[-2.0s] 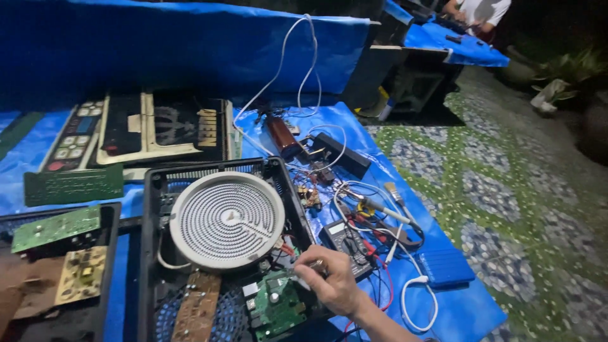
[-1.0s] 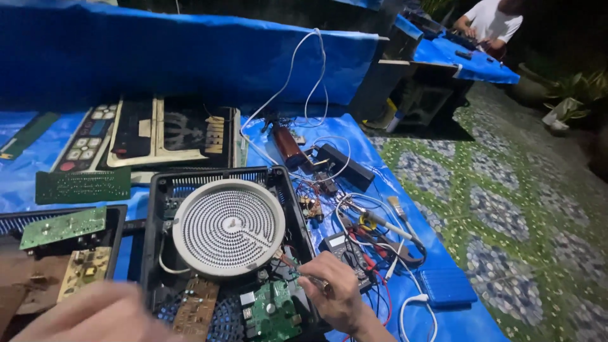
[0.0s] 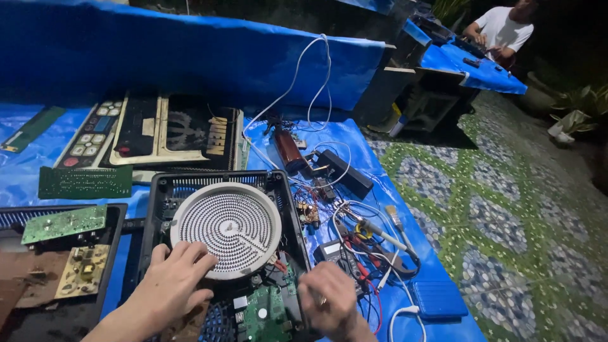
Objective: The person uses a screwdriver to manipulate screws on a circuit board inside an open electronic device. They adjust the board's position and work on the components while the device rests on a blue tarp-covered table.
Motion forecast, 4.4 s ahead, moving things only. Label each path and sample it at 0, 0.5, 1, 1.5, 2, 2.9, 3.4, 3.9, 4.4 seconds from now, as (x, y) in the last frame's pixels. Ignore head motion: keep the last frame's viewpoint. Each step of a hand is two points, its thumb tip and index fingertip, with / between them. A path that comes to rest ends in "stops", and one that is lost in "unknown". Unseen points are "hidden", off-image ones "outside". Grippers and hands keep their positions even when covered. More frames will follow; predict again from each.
slim screwdriver with clear handle: (313, 294) (295, 275) (296, 264) (299, 242) (275, 215) (277, 216) (174, 207) (169, 206) (169, 202)
left hand: (210, 295)/(212, 266) (208, 287)/(214, 262) (211, 287)/(213, 263) (214, 287)/(209, 269) (159, 224)/(163, 227) (168, 232)/(168, 220) (165, 236)/(160, 227) stops
right hand: (302, 286)/(297, 285) (289, 275)/(289, 263) (293, 273)/(290, 263) (297, 247)/(294, 238) (280, 207)/(276, 211) (281, 210)/(276, 212) (175, 197)/(176, 198) (171, 194)/(173, 198) (172, 191)/(174, 193)

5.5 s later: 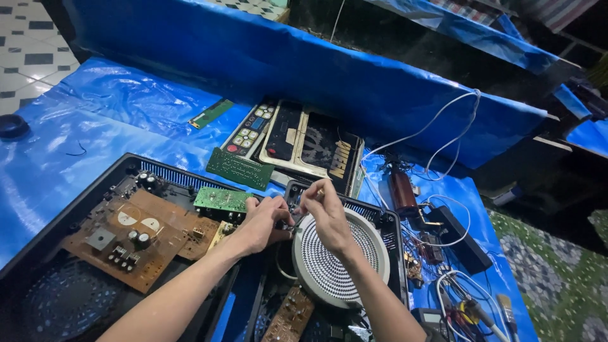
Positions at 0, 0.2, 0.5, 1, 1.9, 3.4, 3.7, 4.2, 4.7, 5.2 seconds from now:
slim screwdriver with clear handle: (303, 210) (300, 216) (298, 219) (306, 208) (290, 204) (308, 218) (307, 214) stops
right hand: (307, 199)/(306, 195) (310, 186)/(299, 195) (299, 182)/(302, 211) (319, 187)/(311, 172) (286, 179)/(278, 187) (309, 212)/(312, 203) (315, 186)/(307, 191) (310, 187)/(318, 199) (309, 201)/(309, 193) (307, 198)/(304, 201)

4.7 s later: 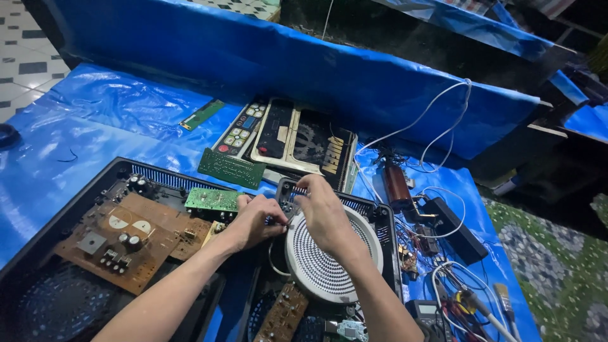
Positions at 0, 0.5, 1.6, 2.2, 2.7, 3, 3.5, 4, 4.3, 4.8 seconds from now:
slim screwdriver with clear handle: (295, 209) (294, 209) (295, 209) (295, 211) (294, 211) (295, 210) (296, 207) (295, 198) (343, 204) (345, 247)
left hand: (285, 233)/(283, 227) (287, 231)/(283, 226) (287, 233)/(284, 227) (286, 233)/(284, 227) (285, 233)/(285, 226) (285, 232)/(284, 226) (285, 231)/(284, 226) (287, 224)/(281, 217) (255, 207)/(250, 206) (212, 218)/(206, 226)
right hand: (297, 197)/(298, 189) (295, 193)/(294, 197) (293, 194)/(300, 192) (295, 199)/(288, 187) (294, 197)/(295, 190) (291, 199)/(292, 184) (287, 199)/(291, 181) (307, 195)/(294, 177) (339, 203)/(337, 184) (364, 239)/(360, 228)

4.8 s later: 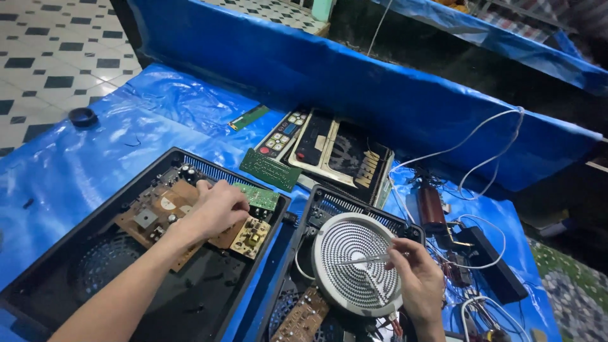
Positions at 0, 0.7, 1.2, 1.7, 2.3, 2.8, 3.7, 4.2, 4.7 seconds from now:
slim screwdriver with clear handle: (372, 258) (404, 248) (440, 259) (444, 244) (434, 232) (431, 230) (416, 216) (426, 218) (423, 216)
left hand: (248, 213)/(242, 220) (260, 206)/(260, 211) (344, 260)/(349, 244) (339, 256)/(344, 218) stops
right hand: (393, 254)/(390, 243) (422, 247)/(424, 237) (459, 245)/(450, 246) (465, 234)/(460, 235) (449, 224)/(444, 226) (441, 220)/(435, 222) (418, 188)/(419, 219) (443, 193)/(430, 194) (431, 183)/(413, 203)

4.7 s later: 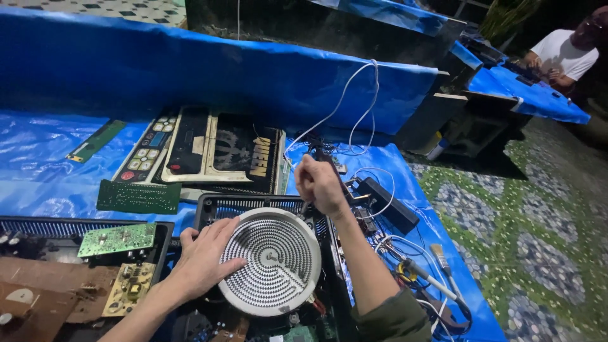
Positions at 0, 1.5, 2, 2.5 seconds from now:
right hand: (305, 158)/(295, 182) (309, 167)/(301, 170) (304, 160)/(296, 173) (319, 164)/(309, 166)

